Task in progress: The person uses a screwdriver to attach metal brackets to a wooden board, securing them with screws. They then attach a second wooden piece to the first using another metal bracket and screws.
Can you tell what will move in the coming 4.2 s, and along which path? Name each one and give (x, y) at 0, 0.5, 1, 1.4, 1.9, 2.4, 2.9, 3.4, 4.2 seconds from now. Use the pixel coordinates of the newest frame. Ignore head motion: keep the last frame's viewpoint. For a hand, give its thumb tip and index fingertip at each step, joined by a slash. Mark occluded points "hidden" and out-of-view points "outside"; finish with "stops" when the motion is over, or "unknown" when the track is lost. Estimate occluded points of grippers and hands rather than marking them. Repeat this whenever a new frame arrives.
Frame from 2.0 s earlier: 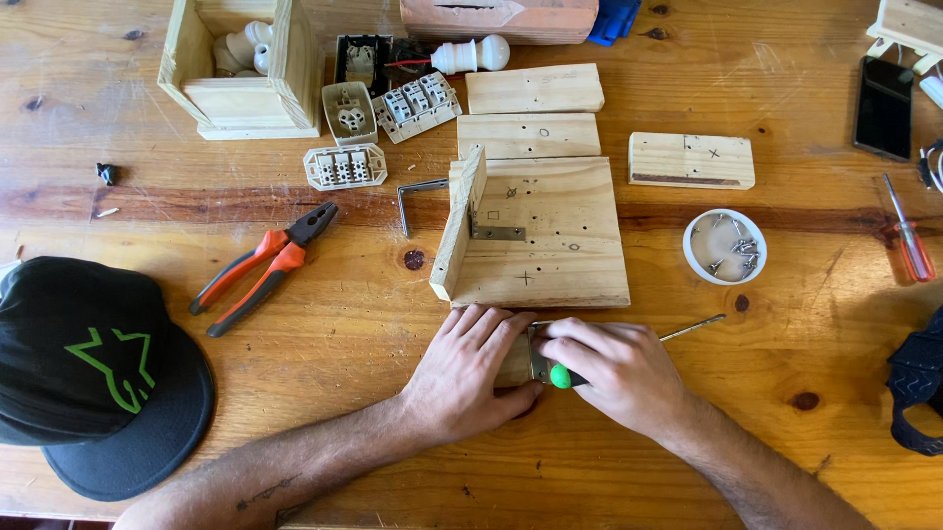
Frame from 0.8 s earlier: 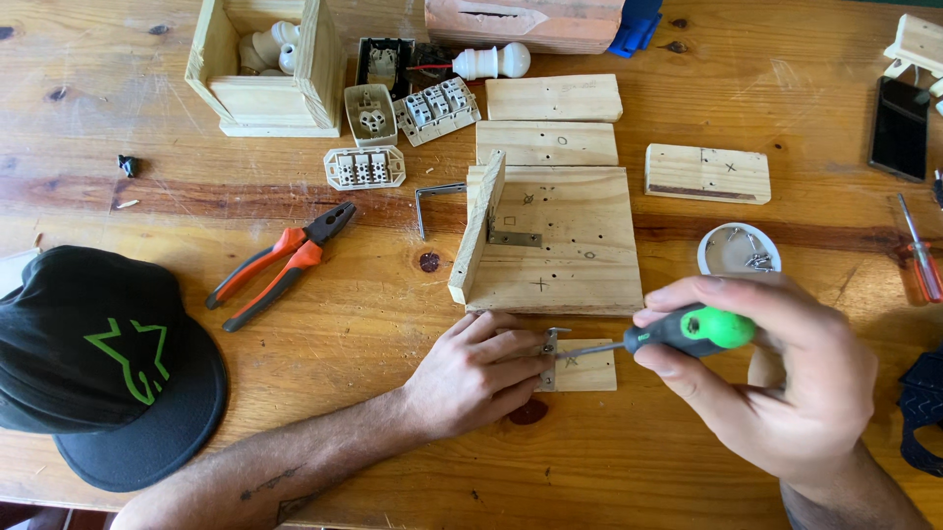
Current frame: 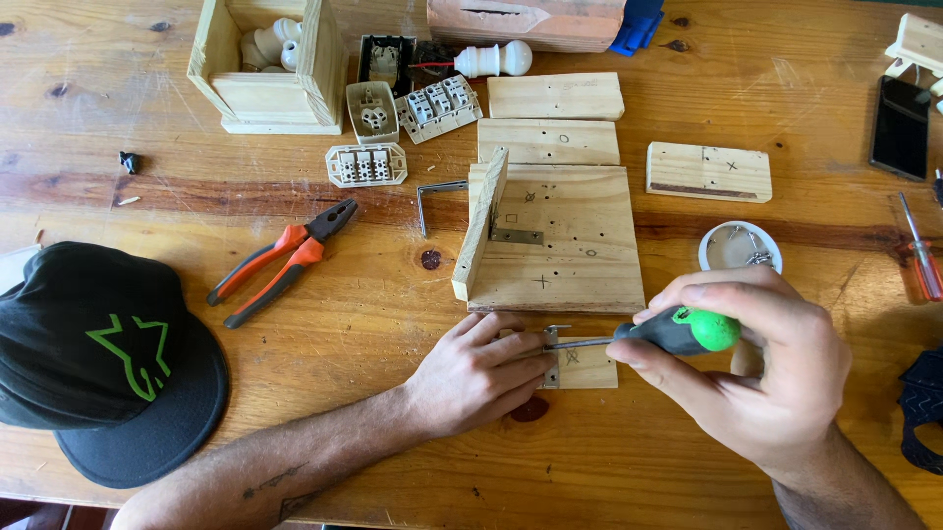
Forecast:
green and black screwdriver: (651, 334) (645, 340) (644, 326) (647, 329) (612, 349) (638, 315) (627, 353) (619, 330) (636, 318)
right hand: (616, 357)/(681, 294) (617, 367)/(667, 293) (665, 332)/(695, 284) (672, 341)/(700, 289) (649, 384)/(642, 331) (684, 322)/(692, 281) (662, 381)/(685, 353) (661, 354)/(659, 314) (677, 341)/(702, 298)

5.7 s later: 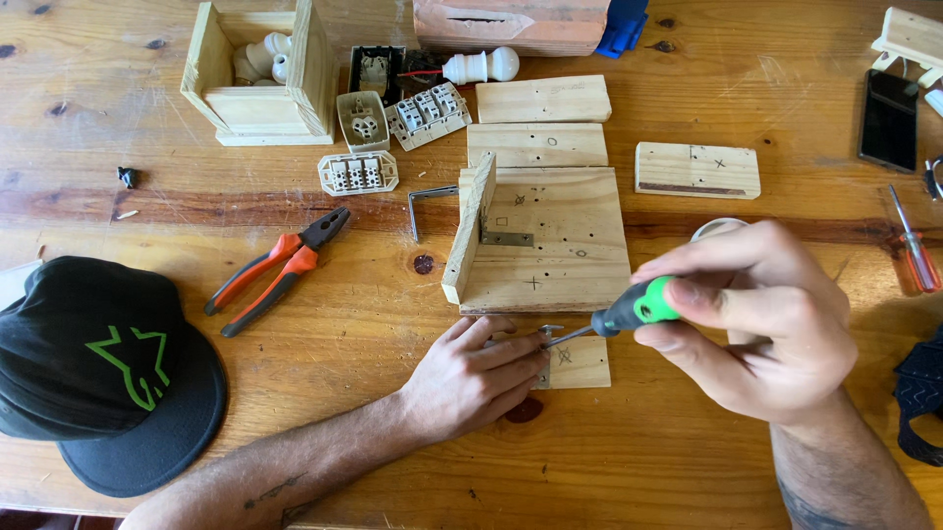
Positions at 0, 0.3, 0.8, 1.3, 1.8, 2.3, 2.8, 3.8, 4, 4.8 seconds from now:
green and black screwdriver: (619, 317) (618, 312) (607, 307) (595, 306) (616, 316) (609, 315) (618, 311) (612, 305) (601, 315) (606, 315)
right hand: (648, 330)/(686, 293) (658, 319)/(683, 289) (665, 307)/(664, 288) (640, 302)/(649, 291) (627, 334)/(681, 302) (663, 315)/(681, 304) (628, 318)/(679, 293) (634, 307)/(681, 283) (654, 315)/(669, 313) (649, 315)/(660, 304)

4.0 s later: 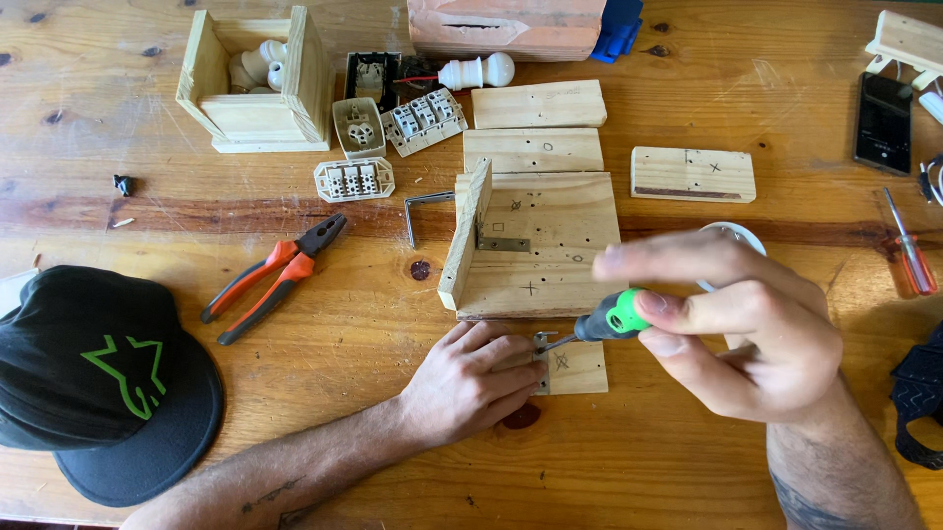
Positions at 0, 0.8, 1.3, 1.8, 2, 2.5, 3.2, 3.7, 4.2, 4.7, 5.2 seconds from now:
green and black screwdriver: (595, 324) (600, 324) (594, 331) (606, 317) (602, 328) (610, 324) (594, 326) (591, 332) (612, 316) (823, 225) (748, 235)
right hand: (647, 324)/(662, 322) (642, 324)/(654, 313) (646, 337)/(653, 333) (641, 319)/(665, 302) (633, 342)/(655, 322) (620, 340)/(661, 303) (608, 346)/(627, 309) (616, 355)/(582, 311) (624, 337)/(623, 284) (757, 210)/(770, 204) (696, 254)/(701, 246)

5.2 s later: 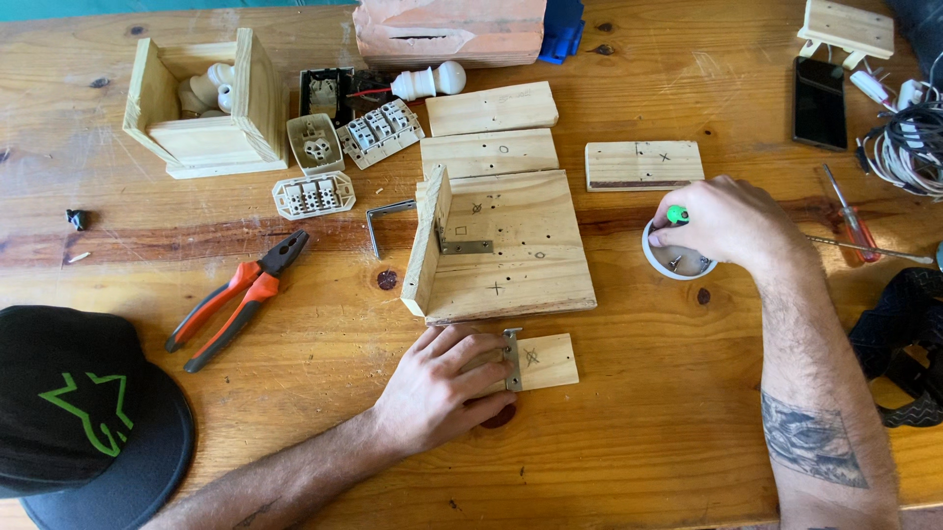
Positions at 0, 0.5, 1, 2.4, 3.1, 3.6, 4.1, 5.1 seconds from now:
green and black screwdriver: (700, 219) (652, 250) (552, 369) (564, 388) (534, 362) (562, 340) (571, 342) (577, 353)
small metal screw: hidden (614, 259) (512, 370) (509, 372) (495, 376) stops
left hand: (516, 393)/(508, 369) (510, 385)/(506, 361) (509, 387)/(503, 367) (517, 377)/(508, 366) (516, 374)/(510, 365) stops
right hand: (654, 242)/(658, 234) (629, 263)/(627, 263) (532, 368)/(539, 372) (640, 393)/(641, 436) (567, 386)/(559, 355) (616, 337)/(633, 326) (598, 359)/(622, 329) (613, 366)/(641, 338)

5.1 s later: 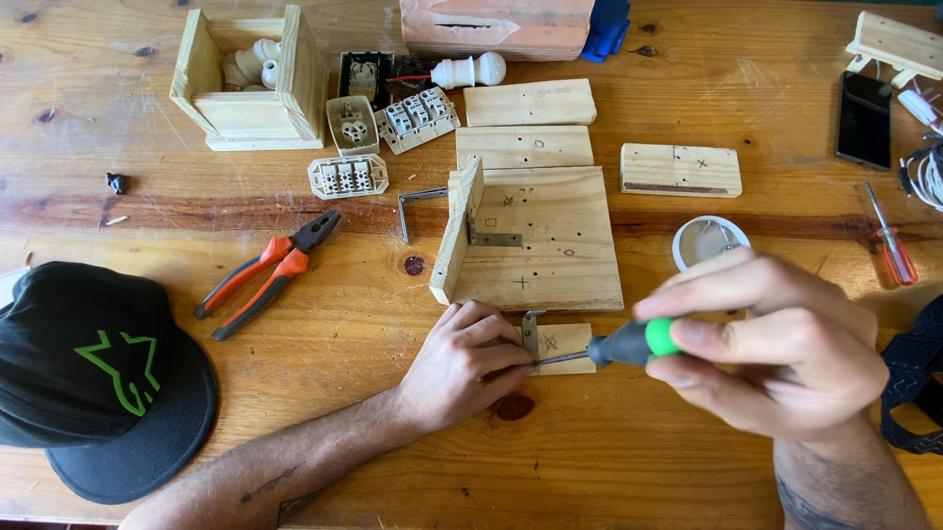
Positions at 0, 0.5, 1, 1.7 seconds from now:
green and black screwdriver: (617, 347) (609, 351) (609, 355) (601, 328)
right hand: (654, 363)/(687, 337) (664, 371)/(680, 356) (641, 391)/(668, 345) (649, 335)/(657, 300)

